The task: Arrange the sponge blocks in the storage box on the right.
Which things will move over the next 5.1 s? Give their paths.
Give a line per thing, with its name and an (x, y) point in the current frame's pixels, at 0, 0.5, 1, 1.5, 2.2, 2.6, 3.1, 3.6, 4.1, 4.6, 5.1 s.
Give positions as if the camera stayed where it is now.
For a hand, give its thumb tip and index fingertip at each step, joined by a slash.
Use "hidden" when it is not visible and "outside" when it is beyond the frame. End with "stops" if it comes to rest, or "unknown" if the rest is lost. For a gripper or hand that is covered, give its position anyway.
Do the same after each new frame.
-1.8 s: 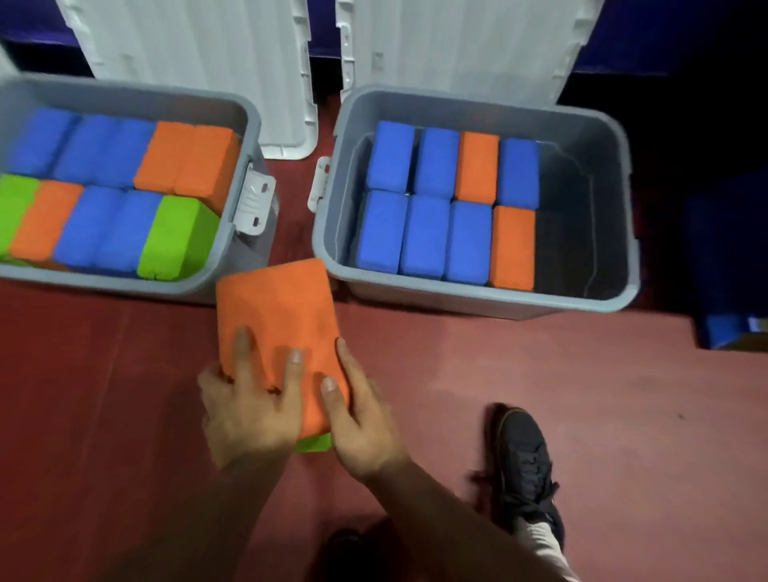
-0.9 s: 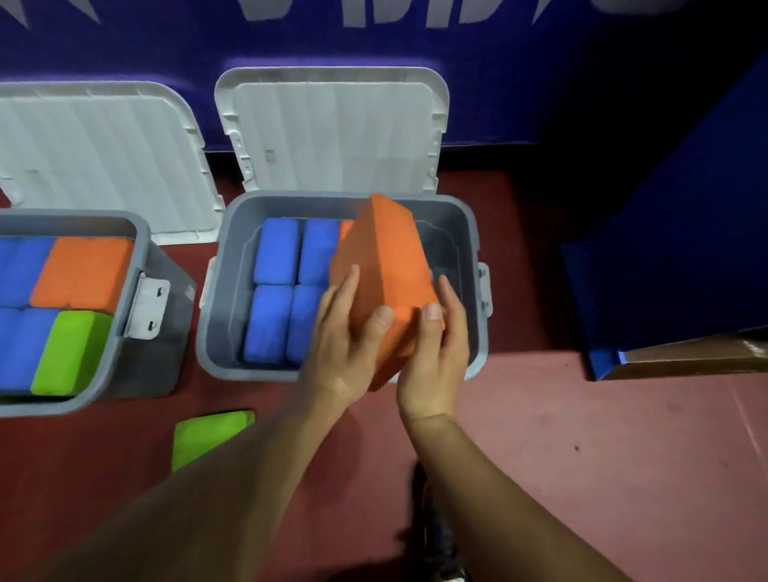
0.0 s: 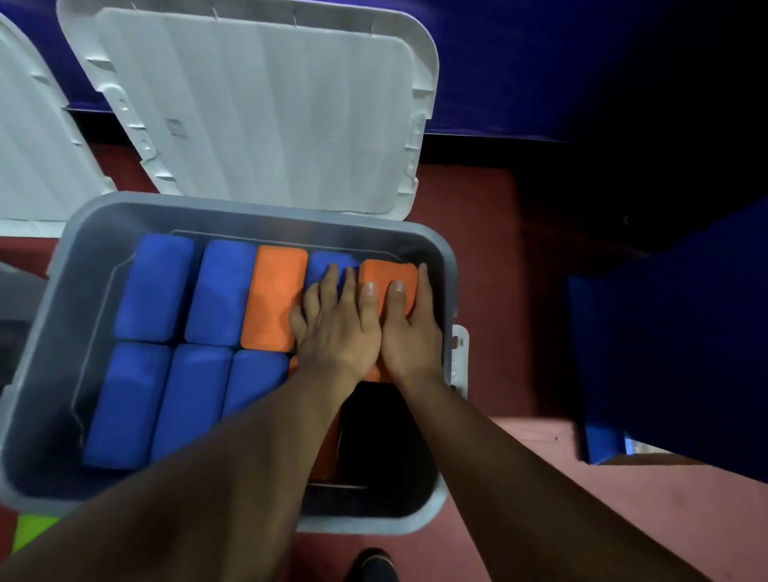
green sponge block: (32, 530) (32, 530) (32, 530) (32, 530) (62, 569) outside outside outside (364, 443) (362, 403) (350, 398)
left hand: (365, 282)/(349, 263) (355, 299)/(335, 270) (355, 299)/(336, 266) (19, 501)/(19, 456) outside/(21, 570) outside outside (299, 531)/(306, 425) (348, 391)/(328, 351) (344, 394)/(315, 359) (339, 384)/(313, 353)
right hand: (403, 280)/(426, 258) (393, 271)/(407, 263) (385, 273)/(413, 264) (49, 497)/(98, 444) outside/(121, 579) outside outside (386, 548)/(422, 459) (398, 384)/(406, 360) (377, 383)/(409, 369) (369, 370)/(407, 344)

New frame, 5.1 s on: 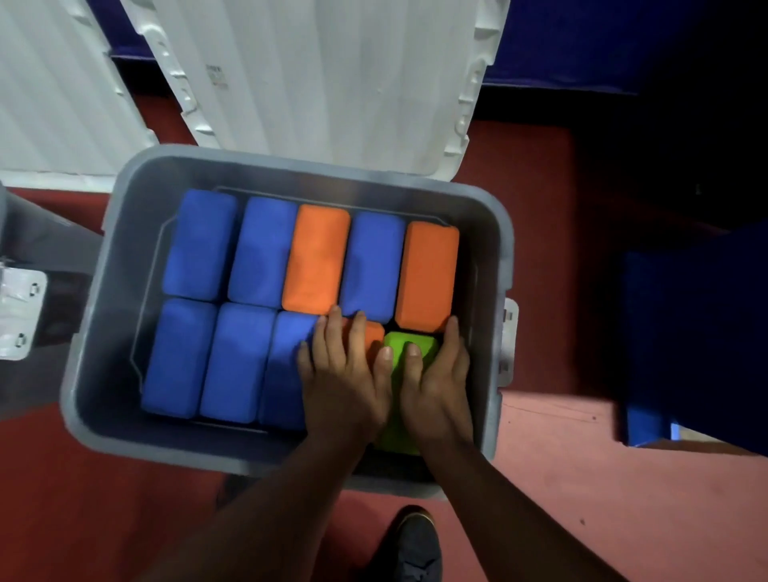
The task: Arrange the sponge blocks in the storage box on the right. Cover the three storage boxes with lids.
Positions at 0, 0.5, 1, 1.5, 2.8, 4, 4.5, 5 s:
green sponge block: (403, 366) (349, 373) stops
white plastic box lid: (324, 74) (324, 74) (324, 74) (324, 74) (324, 74) (324, 74) (326, 91) (290, 113)
left hand: (382, 350)/(356, 317) (371, 326)/(359, 279) (332, 332)/(328, 284) (285, 331)/(261, 270) (266, 320)/(251, 255) outside outside (176, 42)/outside
right hand: (415, 338)/(453, 314) (408, 312)/(423, 294) (377, 306)/(411, 276) (319, 327)/(360, 281) (316, 336)/(366, 280) outside outside/(379, 3) (251, 45)/(359, 87)

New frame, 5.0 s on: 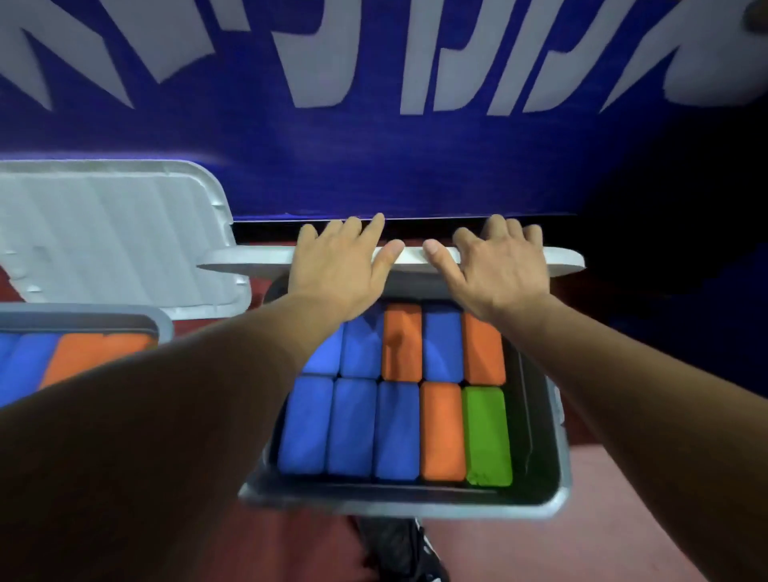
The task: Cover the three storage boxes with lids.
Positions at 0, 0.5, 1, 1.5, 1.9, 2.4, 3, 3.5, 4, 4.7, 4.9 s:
white plastic box lid: (396, 259) (402, 384) (402, 400) (397, 389) (406, 391) stops
left hand: (392, 244)/(373, 212) (396, 489)/(383, 424) (417, 481)/(396, 424) (528, 407)/(514, 361) (523, 404)/(501, 360) (520, 403)/(496, 364) (252, 371)/(217, 358) (273, 381)/(234, 354) (245, 385)/(235, 362) (18, 300)/(24, 272) (14, 256)/(8, 225)
right hand: (431, 243)/(462, 249) (453, 492)/(478, 458) (476, 460)/(492, 419) (558, 381)/(588, 373) (537, 383)/(557, 390) (530, 390)/(556, 370) (281, 399)/(286, 365) (282, 406)/(289, 370) (283, 406)/(291, 373) (76, 290)/(103, 261) (75, 244)/(103, 217)

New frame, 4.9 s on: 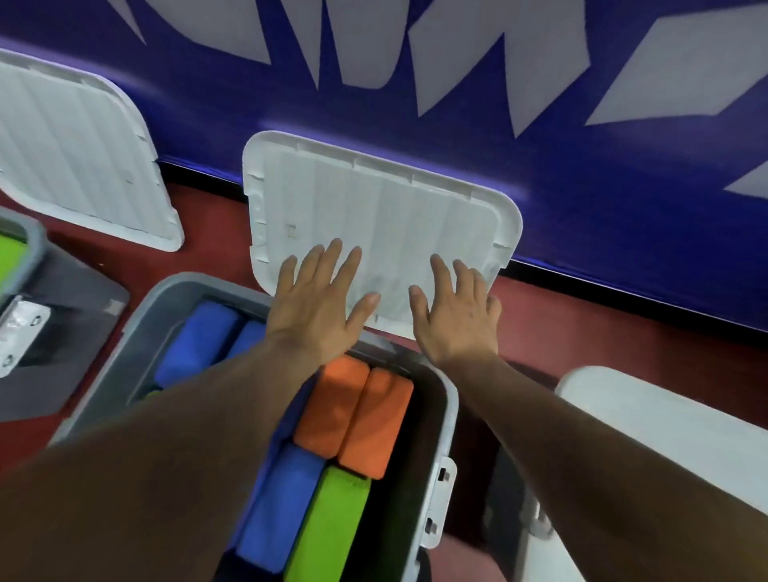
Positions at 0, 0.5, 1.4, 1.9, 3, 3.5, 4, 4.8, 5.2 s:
white plastic box lid: (378, 230) (374, 233) (343, 262) (241, 372) (237, 444) stops
left hand: (372, 291)/(354, 242) (387, 211)/(374, 173) (318, 209)/(325, 193) (173, 416)/(185, 361) (205, 478)/(214, 415) (307, 480)/(313, 413) (328, 475)/(326, 411) (244, 450)/(253, 399) (109, 389)/(76, 352)
right hand: (419, 285)/(438, 254) (435, 204)/(460, 178) (370, 237)/(406, 277) (235, 451)/(313, 447) (279, 504)/(313, 464) (395, 503)/(449, 489) (402, 491)/(452, 503) (323, 474)/(353, 447) (143, 441)/(176, 397)

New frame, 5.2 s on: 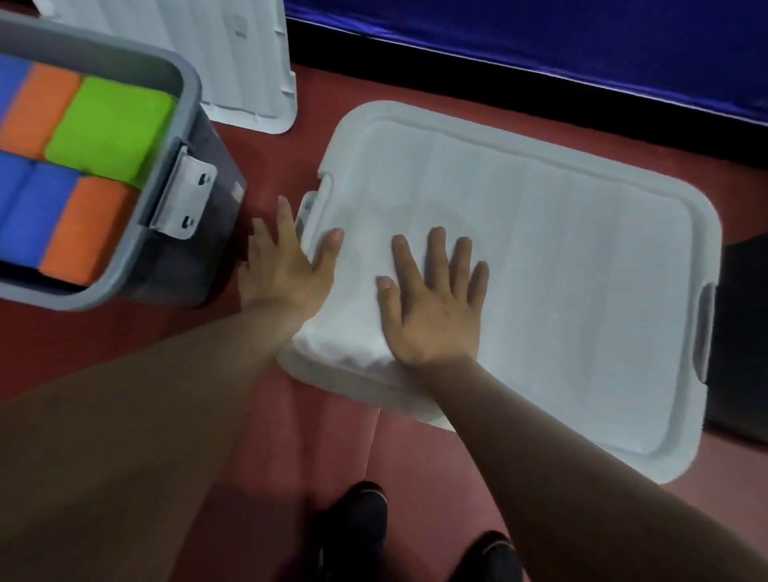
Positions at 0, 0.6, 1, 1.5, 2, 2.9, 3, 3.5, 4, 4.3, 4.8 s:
white plastic box lid: (216, 54) (216, 54) (216, 54) (216, 54) (216, 54) (216, 54) (216, 54) outside outside outside outside
left hand: (337, 229)/(279, 198) (356, 246)/(296, 210) (351, 248)/(301, 204) (355, 247)/(326, 203) (182, 244)/(185, 202) outside outside outside outside outside outside
right hand: (390, 279)/(406, 238) (387, 281)/(405, 239) (386, 282)/(402, 240) (386, 281)/(403, 239) (307, 245)/(341, 215) outside outside outside outside outside outside

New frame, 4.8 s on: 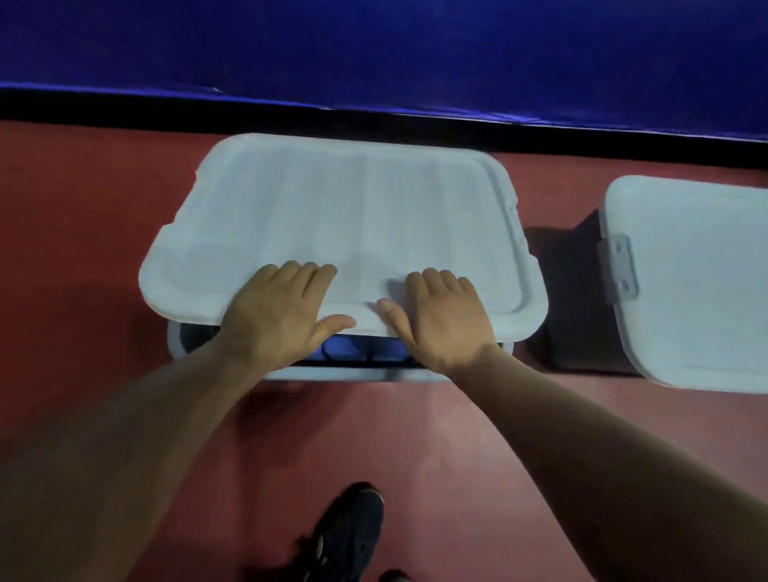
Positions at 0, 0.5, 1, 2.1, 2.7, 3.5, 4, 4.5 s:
white plastic box lid: (348, 234) (350, 267) stops
left hand: (345, 312)/(313, 273) (392, 307)/(376, 266) (434, 278)/(419, 233) (422, 275)/(406, 235) (419, 276)/(404, 239) (174, 247)/(144, 235) (208, 251)/(180, 256) (223, 260)/(179, 230)
right hand: (387, 297)/(418, 302) (446, 299)/(461, 285) (492, 259)/(529, 263) (493, 253)/(513, 270) (499, 260)/(515, 250) (232, 270)/(239, 244) stops

